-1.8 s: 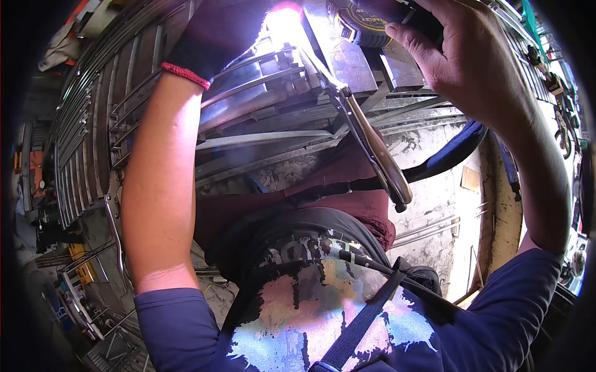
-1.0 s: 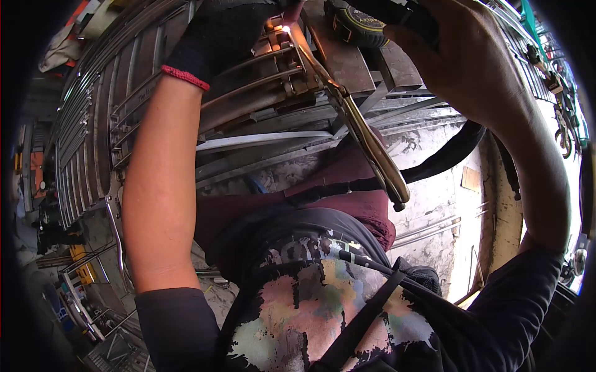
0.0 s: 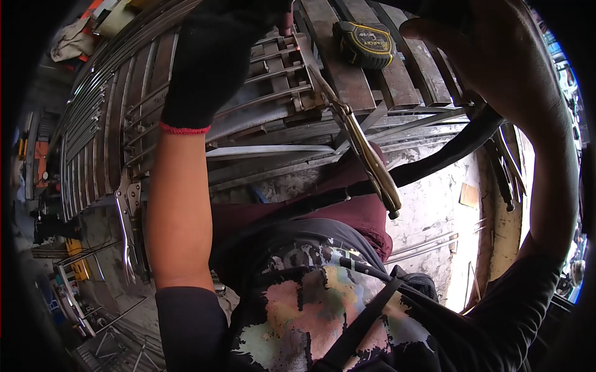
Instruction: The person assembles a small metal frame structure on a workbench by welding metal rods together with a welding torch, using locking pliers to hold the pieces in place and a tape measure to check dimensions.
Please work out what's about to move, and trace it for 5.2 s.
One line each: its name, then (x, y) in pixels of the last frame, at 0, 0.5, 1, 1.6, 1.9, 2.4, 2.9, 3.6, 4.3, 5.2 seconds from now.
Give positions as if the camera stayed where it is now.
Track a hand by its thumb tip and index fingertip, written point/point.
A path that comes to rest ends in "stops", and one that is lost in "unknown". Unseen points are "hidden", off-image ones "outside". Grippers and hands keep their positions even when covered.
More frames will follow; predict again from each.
black TIG welding torch: (414, 5) (384, 40) (381, 45) (383, 46) (383, 43) (383, 44) (382, 45) (383, 45) (384, 47) (397, 67)
left hand: (282, 15)/(293, 4) (310, 33)/(319, 29) (318, 31)/(323, 30) (322, 28)/(329, 25) (255, 48)/(273, 38) (312, 29)/(323, 24) (317, 26)/(327, 21) (317, 29)/(327, 22) (317, 30)/(327, 22) (311, 34)/(332, 38)
right hand: (423, 35)/outside (415, 72)/(411, 17) (411, 79)/(409, 26) (408, 79)/(404, 27) (413, 77)/(409, 28) (413, 78)/(406, 27) (407, 78)/(404, 26) (409, 77)/(406, 27) (415, 83)/(409, 29) (424, 97)/(415, 47)

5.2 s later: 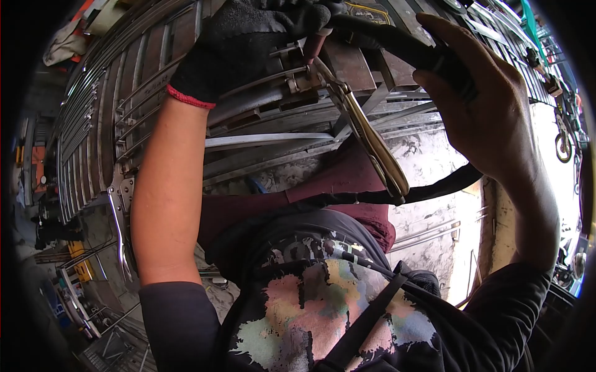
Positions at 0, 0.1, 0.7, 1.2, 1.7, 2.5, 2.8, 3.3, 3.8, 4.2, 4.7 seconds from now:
black TIG welding torch: (399, 43) (399, 43) (397, 44) (400, 44) (400, 44) (401, 46) (405, 48) (555, 83) (551, 126) hidden (64, 327)
left hand: (305, 12)/(327, 15) (306, 12)/(326, 16) (322, 20)/(329, 22) (320, 16)/(329, 18) (319, 13)/(332, 18) (315, 18)/(329, 19) (312, 22)/(325, 17) (263, 106)/(213, 47) (260, 110)/(200, 59) outside/(197, 321) (64, 337)/(61, 307)

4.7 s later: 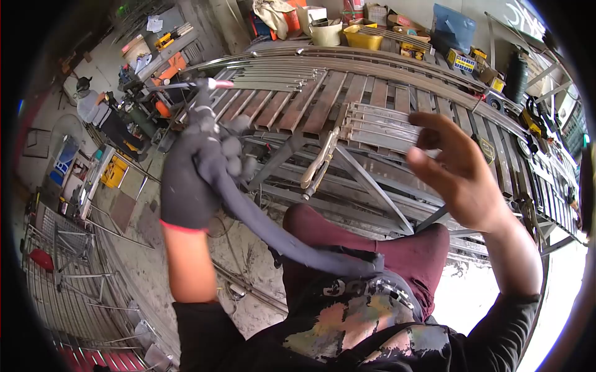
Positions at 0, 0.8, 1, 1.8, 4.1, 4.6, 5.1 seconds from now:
black TIG welding torch: (203, 123) (278, 49) (290, 69) (312, 95) stops
locking pliers with black and yellow grip: (321, 163) (321, 163) (321, 163) (321, 163) (321, 163) (328, 151) (328, 151)
left hand: (203, 120)/(236, 117) (266, 59)/(265, 59) (288, 78)/(280, 83) (292, 87)/(289, 70) unknown
right hand: (410, 153)/(413, 123) (502, 218)/(508, 196) (501, 209)/(507, 189) (492, 176)/(495, 166) unknown

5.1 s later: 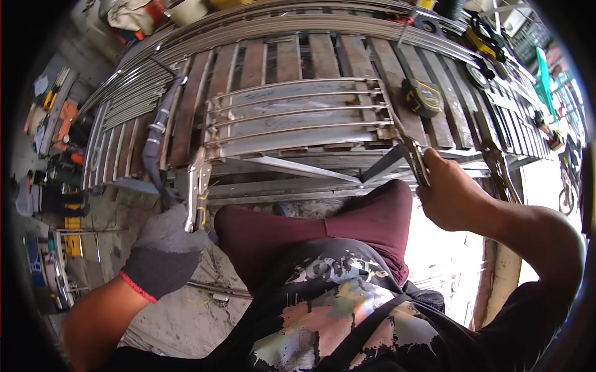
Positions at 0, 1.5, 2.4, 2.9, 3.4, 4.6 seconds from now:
all-metal locking pliers: (414, 156) (414, 153) (476, 152) (446, 76) (444, 88) (444, 88)
locking pliers with black and yellow grip: (197, 191) (209, 194) (184, 253) (278, 37) (262, 39) (260, 41)
left hand: (196, 242)/(194, 237) (178, 209)/(156, 203) (138, 230)/(140, 216) (232, 45)/(226, 48) (254, 45)/(240, 43) (298, 130)/(315, 91)
right hand: (425, 191)/(433, 174) (414, 185)/(426, 169) (499, 191)/(514, 154) (466, 93)/(467, 82) (471, 91)/(472, 69) (319, 191)/(331, 144)

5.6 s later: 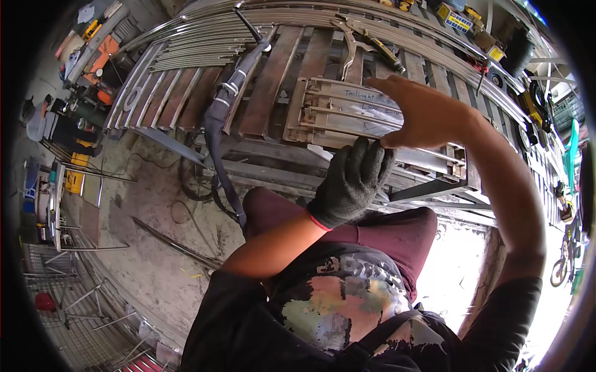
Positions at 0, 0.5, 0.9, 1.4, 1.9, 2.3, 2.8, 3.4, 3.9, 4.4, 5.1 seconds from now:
small frame of steel rods: (380, 119) (380, 119) (380, 119) (341, 109) (340, 108) (340, 108) (341, 109) (335, 107) (379, 120) (419, 125) (394, 125)
left hand: (373, 166)/(385, 146) (374, 164)/(382, 142) (374, 167)/(388, 145) (379, 166)/(391, 149) (383, 163)/(392, 145) (383, 165)/(391, 145) (382, 164)/(390, 147) (383, 160)/(389, 145) (379, 166)/(392, 148) (421, 156)/(447, 101) (429, 121)/(427, 120)
right hand: (389, 137)/(376, 82) (389, 143)/(380, 85) (383, 138)/(372, 79) (361, 123)/(362, 110) (358, 124)/(366, 112) (354, 131)/(361, 122) (355, 128)/(367, 119) (353, 134)/(367, 118) (403, 125)/(389, 63) (413, 200)/(424, 174) (417, 198)/(430, 170)

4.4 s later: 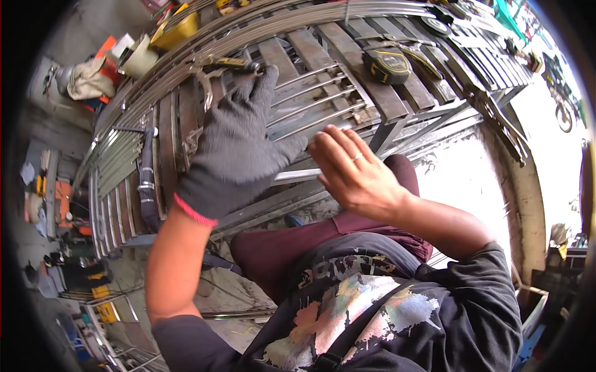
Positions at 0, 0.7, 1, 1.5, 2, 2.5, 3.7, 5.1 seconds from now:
black TIG welding torch: (146, 166) (146, 166) (146, 166) (146, 166) (146, 166) (146, 166) (146, 166) (476, 107)
small frame of steel rods: (279, 112) (278, 120) (273, 107) (216, 42) (104, 193) (200, 328) (272, 67) (290, 119)
left hand: (292, 141)/(273, 72) (294, 96)/(298, 94) (291, 79)/(297, 83) (216, 9)/(224, 14) unknown
right hand: (330, 180)/(318, 150) (329, 176)/(320, 143) (326, 173)/(320, 139) (322, 177)/(314, 139) (285, 313)/(375, 75) (334, 370)/outside (265, 59)/(254, 61) (491, 133)/(456, 135)

